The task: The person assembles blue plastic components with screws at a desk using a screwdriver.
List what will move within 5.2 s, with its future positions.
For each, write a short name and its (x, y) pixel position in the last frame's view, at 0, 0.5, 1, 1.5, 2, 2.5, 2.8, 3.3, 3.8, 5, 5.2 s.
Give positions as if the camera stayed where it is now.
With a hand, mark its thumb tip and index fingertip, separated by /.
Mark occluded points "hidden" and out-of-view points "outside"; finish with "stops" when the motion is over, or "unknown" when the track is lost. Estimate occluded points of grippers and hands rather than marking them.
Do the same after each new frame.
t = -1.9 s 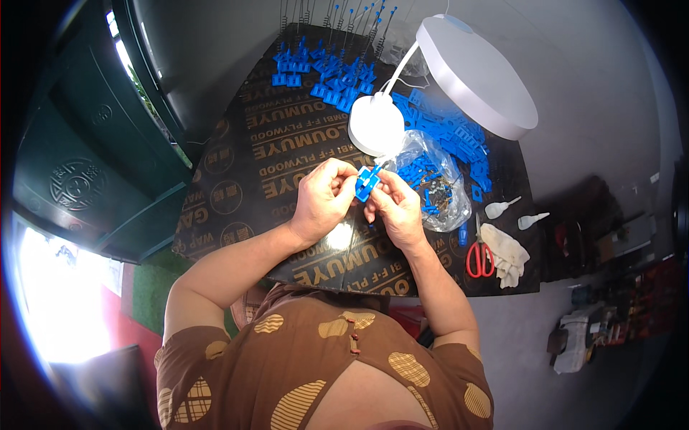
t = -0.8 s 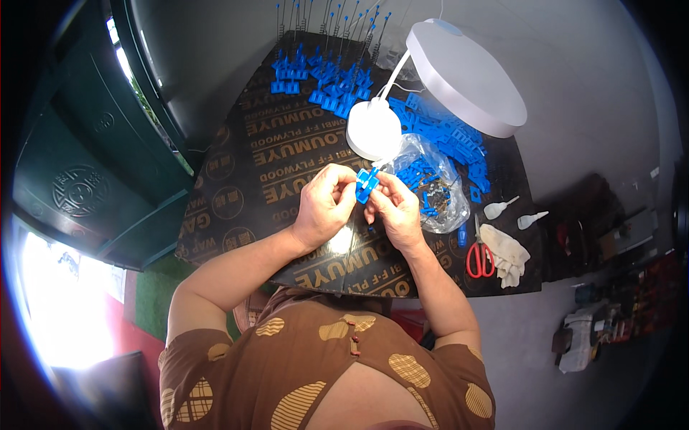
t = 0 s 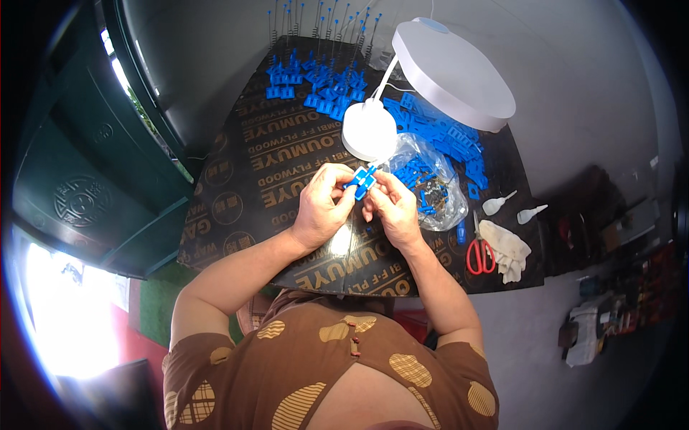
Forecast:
blue plastic clip assembly: (362, 182) (360, 180) (360, 183) (362, 182) (360, 179) (366, 179) (362, 177) (360, 178) (362, 180) (374, 174) (377, 173)
left hand: (352, 189)/(354, 178) (352, 188)/(351, 170) (350, 190)/(353, 176) (354, 189)/(359, 177) (352, 182)/(355, 173) (327, 198)/(333, 189) (311, 329)/(311, 334) (331, 280)/(334, 267) (330, 289)/(332, 277) (341, 231)/(348, 221) (347, 202)/(355, 199)
right hand: (371, 188)/(366, 173) (370, 189)/(364, 172) (366, 192)/(363, 176) (367, 185)/(363, 181) (361, 185)/(359, 180) (373, 177)/(365, 176) (372, 172)/(364, 169) (370, 175)/(364, 167) (369, 175)/(365, 168) (386, 174)/(381, 176) (387, 172)/(381, 173)

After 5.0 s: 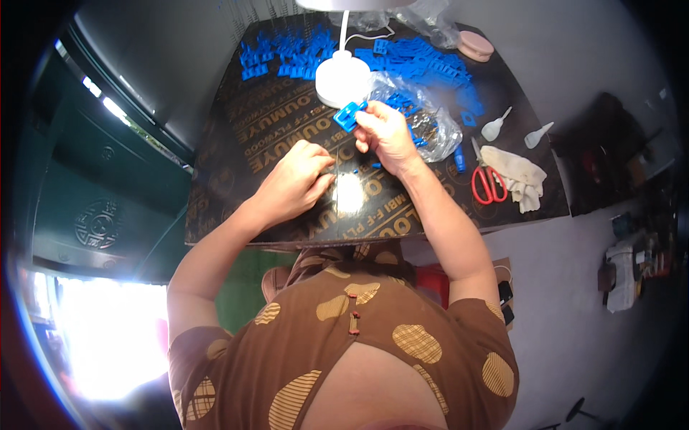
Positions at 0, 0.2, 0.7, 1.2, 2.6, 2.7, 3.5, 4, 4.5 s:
blue plastic clip assembly: (349, 116) (352, 115) (352, 119) (351, 120) (348, 122) (349, 122) (344, 128) (339, 133) (336, 133)
left hand: (326, 178)/(331, 167) (333, 152)/(341, 146) (331, 152)/(334, 145) (328, 151)/(328, 147) (331, 154)/(326, 154) (330, 153)/(326, 153) (318, 128)/(320, 131) stops
right hand: (359, 113)/(357, 117) (361, 112)/(357, 115) (359, 117)/(356, 119) (360, 118)/(357, 121) (357, 120)/(353, 121) (357, 120)/(352, 120) (352, 126)/(349, 124) (345, 131)/(345, 124) (343, 133)/(343, 118)

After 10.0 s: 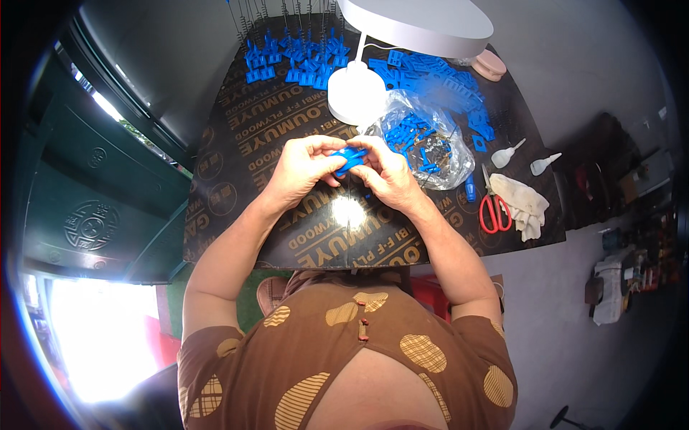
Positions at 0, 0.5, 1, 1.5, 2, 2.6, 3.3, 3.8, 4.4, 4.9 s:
right hand: (352, 170)/(352, 142) (352, 172)/(347, 147) (352, 173)/(347, 147) (351, 175)/(344, 147) (351, 172)/(346, 148) (353, 169)/(352, 144) (354, 173)/(353, 153) stops

